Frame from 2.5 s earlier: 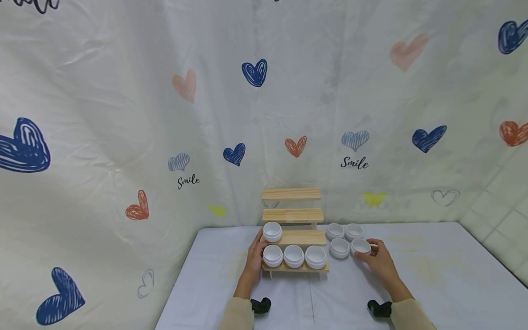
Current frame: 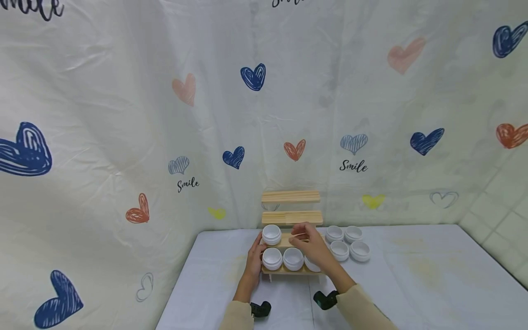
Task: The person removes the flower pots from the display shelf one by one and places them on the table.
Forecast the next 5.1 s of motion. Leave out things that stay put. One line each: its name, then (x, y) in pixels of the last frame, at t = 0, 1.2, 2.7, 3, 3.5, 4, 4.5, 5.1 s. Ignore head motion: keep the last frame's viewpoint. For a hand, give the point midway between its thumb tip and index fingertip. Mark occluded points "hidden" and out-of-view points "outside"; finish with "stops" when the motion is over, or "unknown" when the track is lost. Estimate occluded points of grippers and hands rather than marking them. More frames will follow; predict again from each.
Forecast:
right hand: (299, 235) (286, 237) (281, 237) (281, 237) (281, 236) (280, 236) (283, 236) (285, 234)

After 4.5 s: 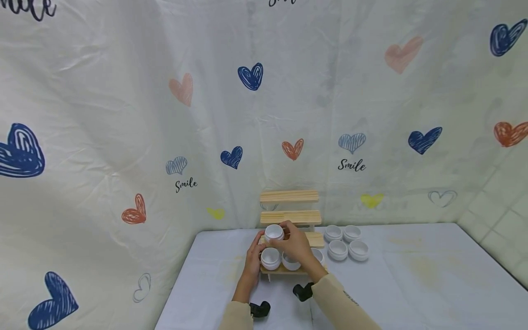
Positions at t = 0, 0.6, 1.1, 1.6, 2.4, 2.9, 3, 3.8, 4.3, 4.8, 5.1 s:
small white flower pot: (274, 234) (276, 233) (277, 233) (281, 229) (297, 238) (308, 245) (309, 246) (319, 251) (323, 253) (326, 252) (330, 252)
right hand: (282, 235) (284, 234) (285, 232) (288, 229) (303, 239) (314, 246) (315, 247) (326, 251) (331, 253) (334, 253) (337, 251)

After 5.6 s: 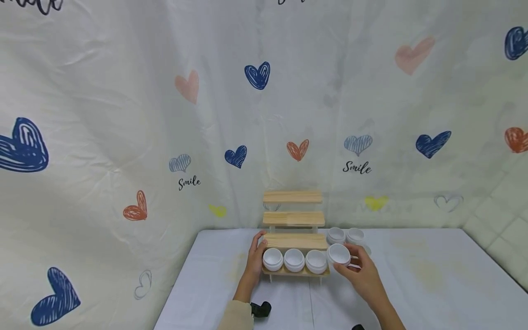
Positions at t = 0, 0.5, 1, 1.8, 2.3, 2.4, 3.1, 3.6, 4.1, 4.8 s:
small white flower pot: (338, 256) (342, 257) (343, 262) (343, 270) stops
right hand: (346, 255) (349, 258) (351, 263) (351, 270) (351, 270) (351, 269) stops

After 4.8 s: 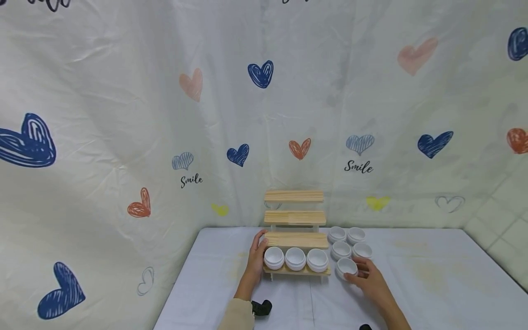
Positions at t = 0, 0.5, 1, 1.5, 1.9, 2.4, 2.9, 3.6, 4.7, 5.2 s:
small white flower pot: (318, 259) (318, 259) (318, 259) (318, 259) (318, 259) (317, 260) (318, 259) (318, 261) (327, 267) (338, 266)
right hand: (356, 266) (356, 258) (339, 257) (331, 260) (327, 260) (325, 260) (324, 260) (325, 263) (333, 268) (345, 267)

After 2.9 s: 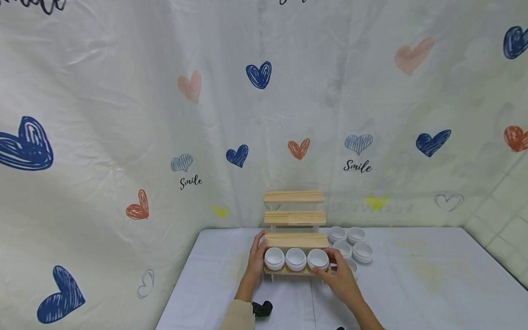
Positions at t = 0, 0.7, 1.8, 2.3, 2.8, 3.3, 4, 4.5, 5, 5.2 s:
small white flower pot: (318, 259) (318, 261) (327, 267) (339, 266) (349, 264) (359, 263) (366, 266) (369, 267) stops
right hand: (325, 260) (325, 263) (334, 267) (345, 266) (356, 264) (367, 262) (375, 264) (379, 266) (382, 269) (381, 270)

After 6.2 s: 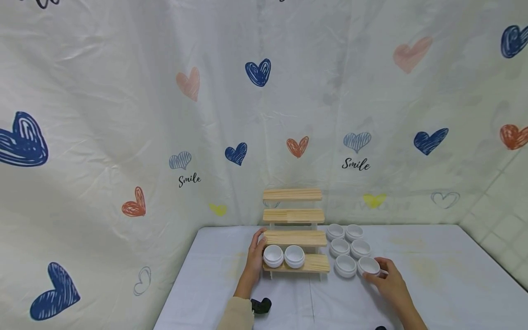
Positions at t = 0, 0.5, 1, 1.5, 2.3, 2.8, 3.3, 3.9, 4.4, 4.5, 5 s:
right hand: (377, 267) (377, 266) (377, 266) (379, 266) (344, 258) (316, 264) (307, 259) (303, 257) stops

